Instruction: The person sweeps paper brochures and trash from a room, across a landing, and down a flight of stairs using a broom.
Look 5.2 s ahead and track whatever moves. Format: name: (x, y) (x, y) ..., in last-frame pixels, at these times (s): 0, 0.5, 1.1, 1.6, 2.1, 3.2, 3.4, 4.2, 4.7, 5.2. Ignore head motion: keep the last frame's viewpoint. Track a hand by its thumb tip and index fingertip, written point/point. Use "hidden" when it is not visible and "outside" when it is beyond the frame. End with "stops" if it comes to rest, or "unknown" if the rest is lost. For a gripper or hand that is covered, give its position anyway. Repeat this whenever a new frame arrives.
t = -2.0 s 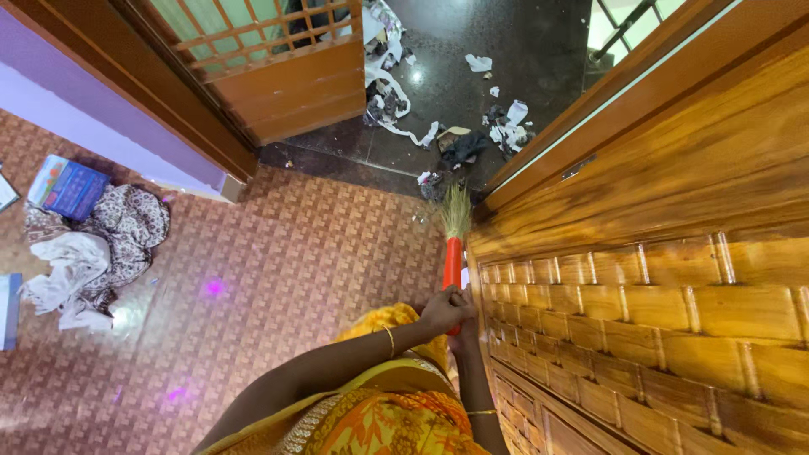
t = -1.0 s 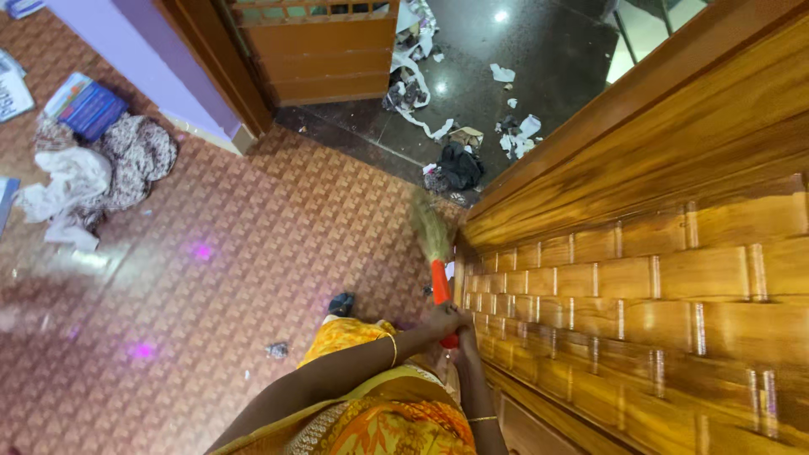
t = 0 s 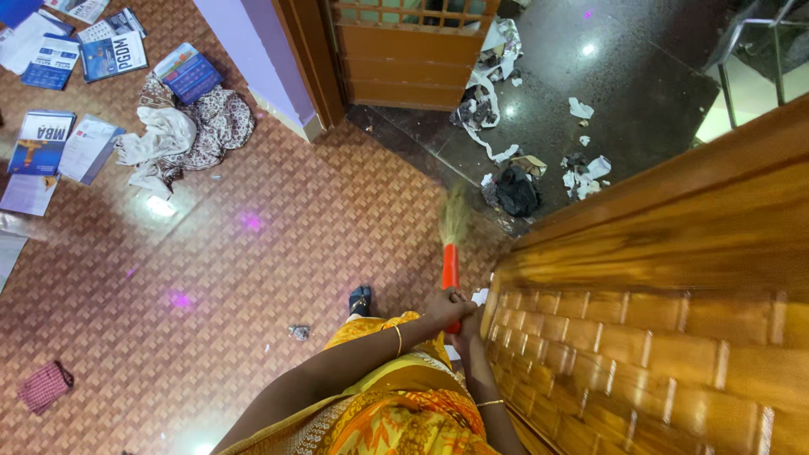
grass broom with red handle: (450, 254) (368, 216) (372, 149) (372, 125) (345, 92) (350, 118) (380, 118) (442, 189) (454, 208) (487, 161)
left hand: (473, 307)/(465, 303) (416, 262)/(405, 262) (393, 213)/(388, 208) (399, 157)/(388, 162) (391, 128)/(368, 129) (353, 156)/(347, 152) (369, 161)/(363, 158) (427, 240)/(425, 236) (436, 237)/(429, 235) (458, 197)/(454, 192)
right hand: (460, 291)/(447, 289) (401, 281)/(402, 273) (385, 217)/(380, 217) (387, 156)/(376, 159) (380, 137)/(365, 136) (363, 157)/(353, 151) (369, 152)/(362, 152) (422, 225)/(418, 222) (429, 223)/(428, 220) (455, 195)/(453, 191)

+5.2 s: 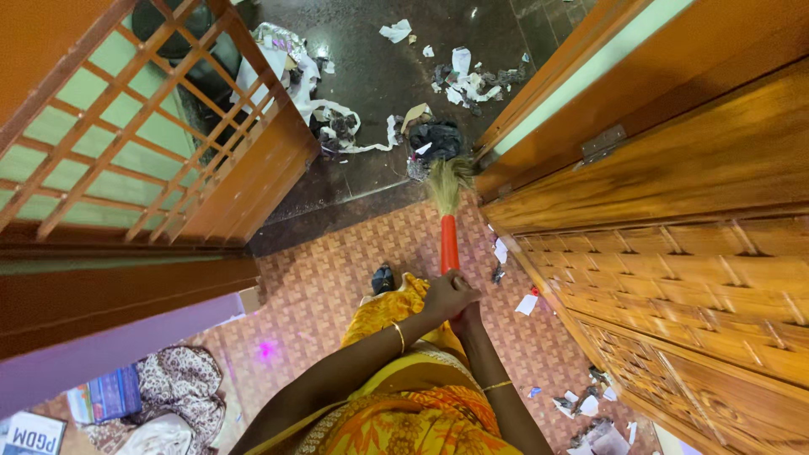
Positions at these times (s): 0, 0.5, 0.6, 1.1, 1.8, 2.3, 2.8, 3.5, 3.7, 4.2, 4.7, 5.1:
grass broom with red handle: (449, 226) (426, 228) (432, 212) (468, 238) (488, 229) (444, 253) (404, 219) (433, 201) (441, 205) (474, 223) (452, 202) (436, 198)
crumpled black cloth: (437, 140) (437, 140) (426, 128) (451, 127) (484, 135) (434, 107) stops
long white strip: (362, 149) (362, 149) (362, 149) (362, 149) (362, 149) (362, 149) (361, 140) (362, 128) stops
brown cardboard scrap: (415, 116) (415, 116) (415, 116) (428, 115) (409, 85) stops
left hand: (477, 294)/(461, 283) (462, 279)/(446, 271) (469, 278)/(453, 266) (542, 298)/(526, 294) (549, 284)/(532, 280) (499, 277)/(489, 278) (483, 262)/(462, 260) (477, 256)/(465, 251) (499, 260)/(483, 258) (518, 256)/(507, 252) (516, 250)/(503, 246) (487, 208)/(480, 210)
right hand: (458, 277)/(451, 273) (445, 270)/(435, 269) (452, 268)/(442, 267) (519, 293)/(509, 291) (528, 282)/(517, 280) (487, 273)/(475, 272) (464, 261)/(449, 259) (458, 250)/(451, 252) (476, 255)/(466, 258) (497, 251)/(486, 252) (498, 244)/(486, 245) (469, 206)/(456, 207)

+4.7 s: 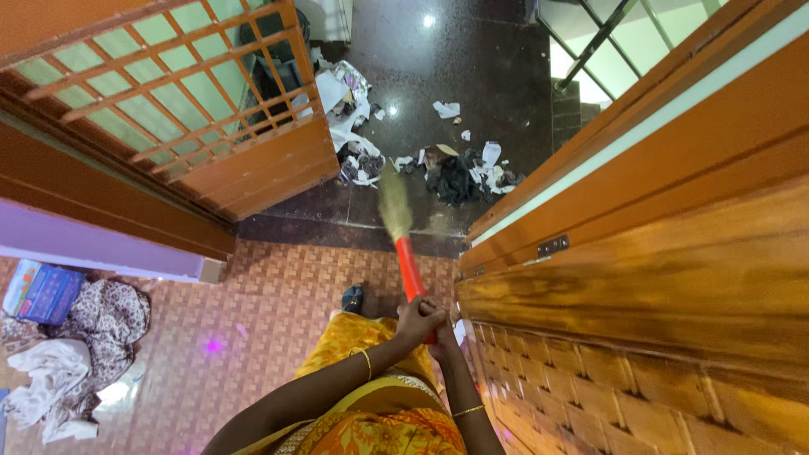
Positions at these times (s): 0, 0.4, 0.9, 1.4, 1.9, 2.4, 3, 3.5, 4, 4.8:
grass broom with red handle: (403, 248) (393, 239) (412, 187) (419, 209) (390, 198) (349, 215) (345, 173) (377, 156) (387, 136) (410, 137)
long white strip: (377, 177) (377, 177) (377, 177) (377, 177) (377, 177) (377, 177) (351, 99) (368, 92) (385, 56) (416, 55)
left hand: (441, 315)/(433, 308) (432, 267)/(427, 267) (428, 243)/(427, 246) (448, 241)/(443, 243) (435, 246)/(427, 246) (396, 230)/(389, 236) (380, 214)/(377, 216) (386, 193)/(388, 194) (407, 171)/(395, 173) (365, 178)/(369, 177)
right hand: (427, 302)/(418, 299) (417, 258)/(407, 254) (417, 241)/(412, 239) (433, 238)/(426, 237) (418, 245)/(409, 244) (380, 231)/(371, 231) (368, 213)/(362, 212) (376, 193)/(371, 189) (396, 166)/(388, 169) (361, 181)/(363, 180)

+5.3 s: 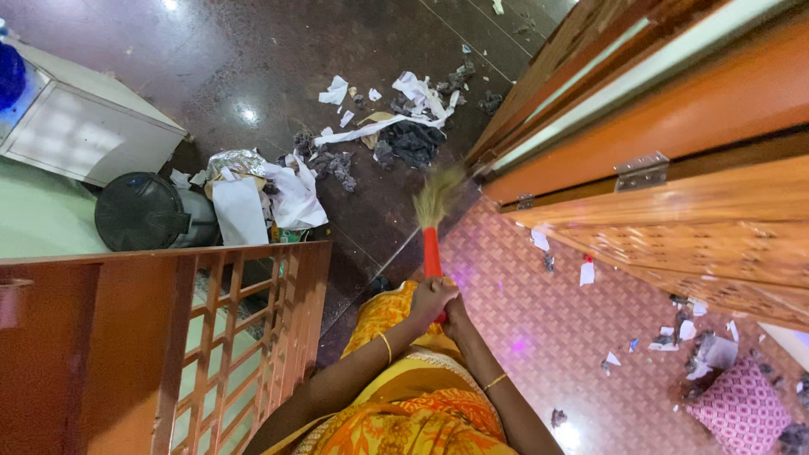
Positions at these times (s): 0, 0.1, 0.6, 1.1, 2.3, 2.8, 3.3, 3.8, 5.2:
grass broom with red handle: (430, 236) (436, 228) (467, 255) (482, 232) (446, 251) (486, 225) (433, 223) (438, 198) (360, 163)
crumpled black cloth: (412, 142) (412, 142) (412, 142) (412, 142) (412, 142) (412, 142) (420, 93) (394, 69) (377, 33)
long white strip: (369, 130) (369, 130) (369, 130) (369, 130) (369, 130) (369, 130) (389, 141) (363, 130) (305, 150)
brown cardboard scrap: (374, 128) (374, 128) (374, 128) (374, 128) (374, 128) (374, 128) (402, 135) hidden (361, 76)
torn white paper scrap: (334, 91) (334, 91) (334, 91) (334, 91) (334, 91) (334, 91) (334, 91) (334, 91) (307, 75)
clump of white paper scraps: (420, 96) (420, 96) (420, 96) (420, 96) (420, 96) (420, 96) (454, 90) (428, 76) (415, 61)
left hand: (453, 289)/(446, 293) (463, 293)/(454, 289) (484, 299)/(474, 302) (506, 302)/(499, 298) (518, 295)/(506, 298) (528, 264)/(523, 262) (508, 259)/(498, 258) (486, 237)/(481, 235) (430, 207)/(425, 205)
right hand: (441, 287)/(439, 280) (445, 288)/(442, 281) (458, 293)/(452, 288) (475, 289)/(470, 286) (478, 290)/(471, 294) (499, 261)/(491, 263) (487, 255)/(480, 257) (469, 234)/(463, 234) (413, 210)/(404, 209)

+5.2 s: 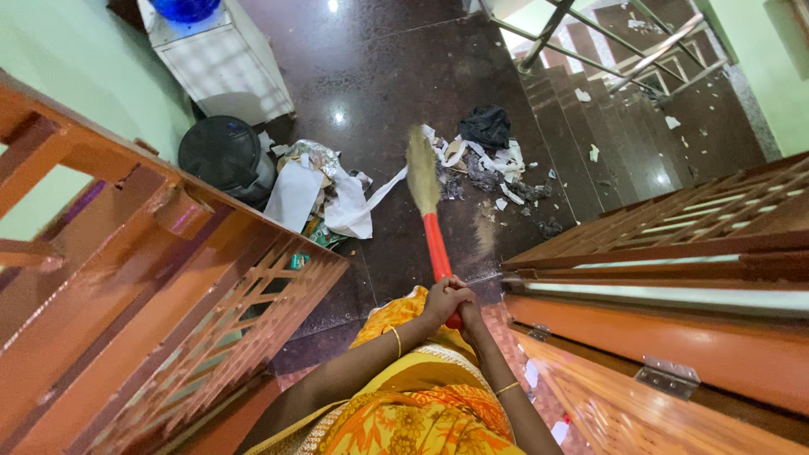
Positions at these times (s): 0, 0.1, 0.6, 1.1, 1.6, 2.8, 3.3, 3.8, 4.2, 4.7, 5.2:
grass broom with red handle: (431, 224) (419, 232) (457, 245) (457, 218) (441, 259) (380, 225) (406, 183) (431, 146) (406, 141) (421, 102) (382, 110)
long white strip: (389, 185) (387, 204) (387, 204) (423, 193) (435, 190) (398, 165) (399, 141) stops
crumpled white paper sheet: (348, 207) (348, 207) (348, 207) (393, 182) (390, 181) (398, 100) (403, 84) (429, 44) (448, 66) stops
torn white paper scrap: (430, 134) (452, 110) stops
left hand: (468, 294)/(464, 289) (465, 289)/(464, 288) (504, 279)/(505, 286) (500, 273)/(497, 271) (488, 280)/(491, 288) (437, 270)/(435, 272) (447, 241)/(441, 239) (453, 197)/(449, 200) (448, 184)/(441, 189) (447, 156)/(440, 159) (420, 141)/(415, 147)
right hand: (451, 287)/(444, 282) (449, 287)/(441, 284) (482, 278)/(474, 276) (483, 272)/(475, 270) (469, 277)/(458, 284) (418, 271)/(410, 270) (430, 244)/(422, 238) (437, 199)/(433, 196) (435, 187)/(428, 187) (429, 154)/(423, 150) (410, 141)/(399, 141)

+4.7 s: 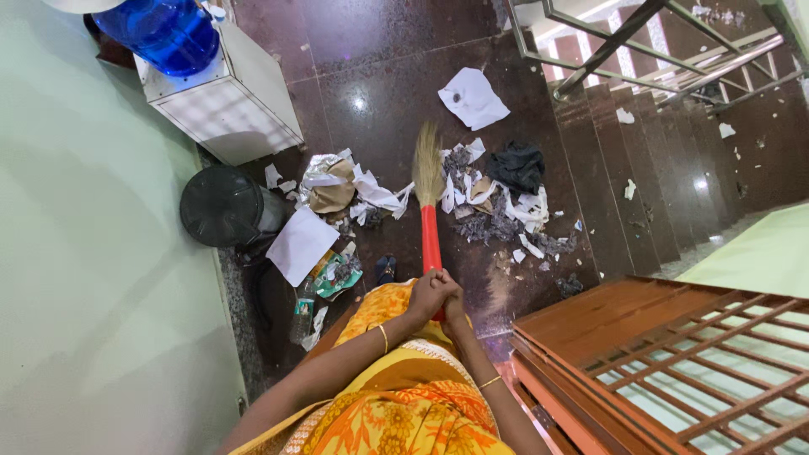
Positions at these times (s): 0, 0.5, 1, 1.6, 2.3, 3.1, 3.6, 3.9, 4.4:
grass broom with red handle: (429, 216) (386, 212) (389, 151) (388, 120) (354, 84) (311, 1) outside outside outside
left hand: (453, 286)/(446, 282) (426, 254)/(420, 259) (417, 222)/(409, 219) (435, 148)/(431, 152) (405, 105)/(401, 114) (350, 42)/(349, 49) (359, 32)/(358, 39) (355, 12)/(354, 15) outside
right hand: (433, 281)/(428, 273) (416, 249)/(403, 248) (399, 222)/(395, 215) (413, 153)/(408, 150) (388, 114)/(383, 113) (339, 54)/(333, 52) (343, 32)/(341, 32) (345, 17)/(343, 13) outside

